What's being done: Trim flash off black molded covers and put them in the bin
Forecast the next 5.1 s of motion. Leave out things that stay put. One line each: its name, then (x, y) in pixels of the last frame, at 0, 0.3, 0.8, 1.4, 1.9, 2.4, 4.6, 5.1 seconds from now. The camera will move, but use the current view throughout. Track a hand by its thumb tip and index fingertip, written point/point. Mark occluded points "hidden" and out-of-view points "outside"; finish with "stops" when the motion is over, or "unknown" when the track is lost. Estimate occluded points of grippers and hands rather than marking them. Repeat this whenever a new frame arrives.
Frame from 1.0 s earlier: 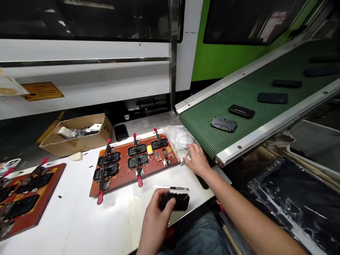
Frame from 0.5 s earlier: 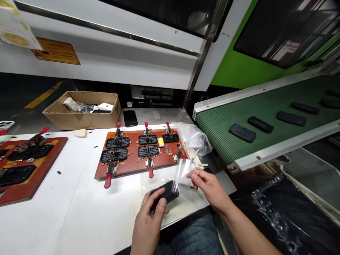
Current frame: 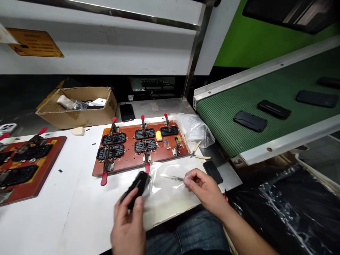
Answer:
black molded cover: (135, 190) (157, 198) (160, 198) (160, 193) (155, 210) (170, 193) (291, 230) (285, 221)
small clear plastic bag: (166, 181) (168, 190) (171, 193) (176, 190) (159, 193) (169, 186) (291, 230) (285, 221)
left hand: (143, 195)/(140, 190) (167, 206)/(164, 200) (166, 204)/(167, 203) (166, 198)/(165, 198) (150, 213)/(140, 207) (162, 214)/(157, 201) unknown
right hand: (183, 181)/(185, 183) (173, 200)/(174, 202) (177, 196)/(177, 191) (183, 189)/(183, 186) (174, 194)/(169, 195) (177, 207)/(165, 198) (292, 231)/(294, 235) (276, 220)/(281, 216)

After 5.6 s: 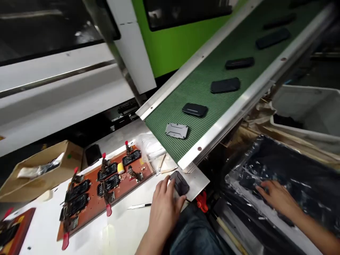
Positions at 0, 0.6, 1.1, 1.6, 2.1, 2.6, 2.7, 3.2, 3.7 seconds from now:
black molded cover: (179, 183) (162, 198) (155, 214) (147, 233) outside outside outside outside outside
small clear plastic bag: hidden hidden hidden (118, 230) (132, 238) (132, 239) (128, 246) outside outside
left hand: (181, 196)/(177, 182) (154, 202)/(155, 198) unknown
right hand: (260, 183)/(262, 186) (159, 176)/(154, 169) unknown

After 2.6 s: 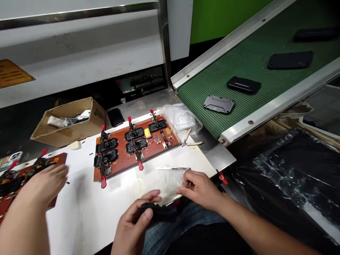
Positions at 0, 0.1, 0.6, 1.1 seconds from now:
black molded cover: (158, 210) (169, 217) (174, 218) (167, 214)
small clear plastic bag: (169, 188) (167, 191) (162, 199) (169, 200)
left hand: (153, 205)/(155, 207) (159, 211)/(161, 214) (163, 219)/(168, 209) (160, 211)/(163, 203)
right hand: (177, 191)/(187, 190) (173, 199)/(182, 198) (172, 212)/(170, 211) (178, 193)/(177, 197)

